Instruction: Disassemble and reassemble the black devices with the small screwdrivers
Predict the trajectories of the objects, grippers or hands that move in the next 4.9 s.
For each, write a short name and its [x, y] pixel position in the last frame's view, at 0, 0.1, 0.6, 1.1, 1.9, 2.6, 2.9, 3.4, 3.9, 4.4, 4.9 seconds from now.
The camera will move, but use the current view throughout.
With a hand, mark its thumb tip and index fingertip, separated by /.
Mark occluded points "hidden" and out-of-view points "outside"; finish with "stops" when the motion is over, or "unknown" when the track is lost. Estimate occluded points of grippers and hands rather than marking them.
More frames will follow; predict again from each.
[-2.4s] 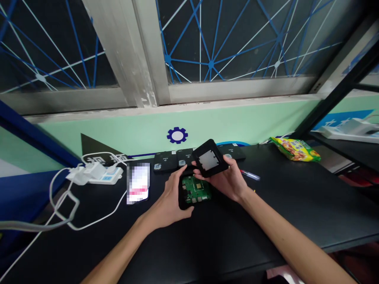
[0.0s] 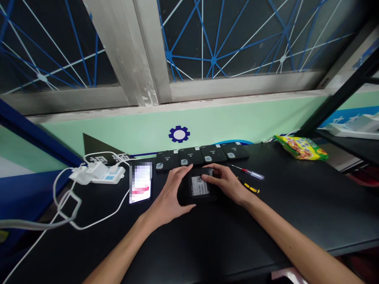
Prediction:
black device cover with white label: [200, 186] [200, 186] [197, 187] [197, 186] [199, 181] [195, 176] [194, 175] [194, 175] [195, 175] [192, 191] [196, 201]
left hand: [194, 204]/[193, 167] [196, 201]/[191, 166] [187, 180]/[188, 172] [186, 179]/[187, 173] [196, 193]/[194, 181] [193, 187]/[191, 179] [192, 186]/[191, 177] [192, 186]/[191, 176] [191, 184]/[190, 176] [184, 176]/[190, 172] [189, 187]/[183, 182]
right hand: [203, 176]/[202, 172] [203, 176]/[202, 171] [202, 178]/[200, 171] [201, 179]/[200, 171] [205, 171]/[205, 164] [202, 176]/[201, 171] [201, 178]/[200, 171] [201, 178]/[201, 171] [201, 179]/[203, 172] [201, 181]/[201, 176] [198, 190]/[201, 183]

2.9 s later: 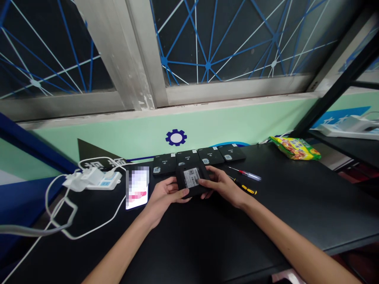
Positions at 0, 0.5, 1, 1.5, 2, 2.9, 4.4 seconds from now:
black device cover with white label: [192, 178] [191, 179] [192, 179] [189, 195] [194, 206] [194, 209] [194, 209]
left hand: [190, 190]/[189, 180] [190, 190]/[189, 180] [189, 188]/[187, 179] [182, 180]/[187, 176] [187, 191]/[181, 186] [175, 180]/[174, 178] [193, 190]/[192, 198]
right hand: [199, 181]/[198, 174] [199, 181]/[198, 175] [199, 182]/[201, 175] [199, 185]/[199, 179] [196, 194]/[199, 187] [196, 195]/[198, 189] [195, 193]/[191, 194]

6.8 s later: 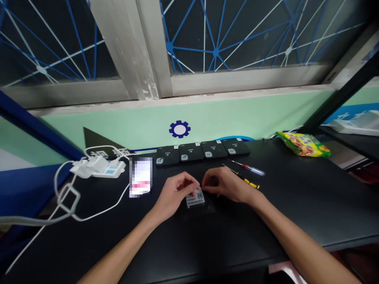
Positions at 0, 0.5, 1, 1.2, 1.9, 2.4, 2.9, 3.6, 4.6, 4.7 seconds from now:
left hand: [198, 184]/[197, 188] [204, 187]/[201, 191] [230, 188]/[241, 201] [208, 176]/[206, 184] [195, 178]/[195, 181] [194, 178]/[192, 170] [192, 175]/[191, 168] [189, 173]/[188, 165] [188, 173]/[182, 167] [188, 174]/[184, 169]
right hand: [204, 190]/[204, 190] [202, 189]/[204, 191] [207, 192]/[206, 192] [204, 188]/[204, 189] [202, 181]/[200, 180] [196, 180]/[193, 179] [193, 171]/[196, 176] [197, 168]/[201, 177] [187, 189]/[184, 191] [187, 189]/[185, 192]

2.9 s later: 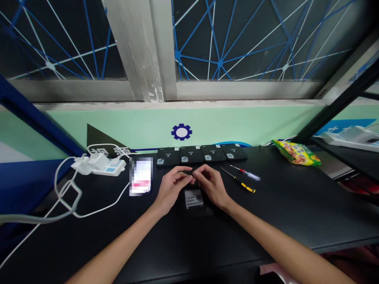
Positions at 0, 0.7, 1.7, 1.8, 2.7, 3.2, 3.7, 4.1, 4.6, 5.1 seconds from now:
yellow and black screwdriver: [243, 185] [243, 185] [243, 185] [243, 185] [243, 185] [243, 185] [243, 185] [243, 185] [242, 180] [242, 174]
left hand: [193, 177]/[191, 170] [190, 174]/[189, 167] [188, 174]/[183, 169] [189, 175]/[184, 170] [191, 176]/[185, 168] [187, 171]/[186, 168] [193, 180]/[191, 174] [194, 182]/[192, 175] [198, 190]/[196, 176] [203, 201]/[200, 182]
right hand: [194, 173]/[196, 178] [198, 170]/[201, 178] [187, 190]/[184, 192] [187, 190]/[184, 192] [194, 178]/[191, 180] [193, 186]/[191, 189] [190, 214]/[190, 214] [194, 217]/[188, 215] [220, 177]/[216, 174] [242, 175]/[240, 170]

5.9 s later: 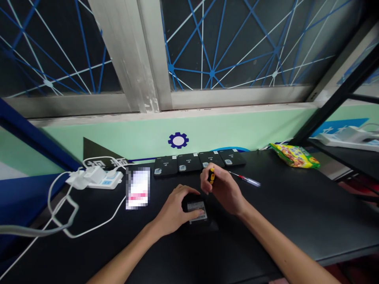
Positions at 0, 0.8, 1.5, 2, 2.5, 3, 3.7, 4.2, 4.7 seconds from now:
yellow and black screwdriver: [211, 177] [212, 179] [212, 184] [211, 180] [209, 185] stops
right hand: [214, 169]/[210, 182] [213, 175]/[207, 187] [211, 183]/[210, 182] [208, 181]/[206, 175] [210, 179]/[203, 183] [213, 174]/[201, 179] [206, 184]/[207, 181] [206, 185]/[206, 182] [204, 189]/[209, 184]

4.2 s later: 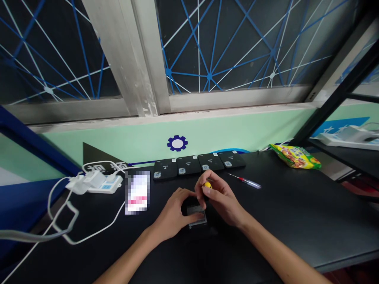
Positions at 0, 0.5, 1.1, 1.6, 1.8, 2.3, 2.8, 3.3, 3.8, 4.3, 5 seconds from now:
right hand: [203, 189]/[203, 187] [202, 194]/[207, 189] [203, 191]/[208, 189] [205, 186]/[208, 188] [205, 185]/[205, 186] [204, 185]/[205, 188] [209, 178]/[206, 189] [211, 176]/[203, 188] [209, 181]/[206, 182] [207, 186]/[209, 185] [206, 186]/[210, 186]

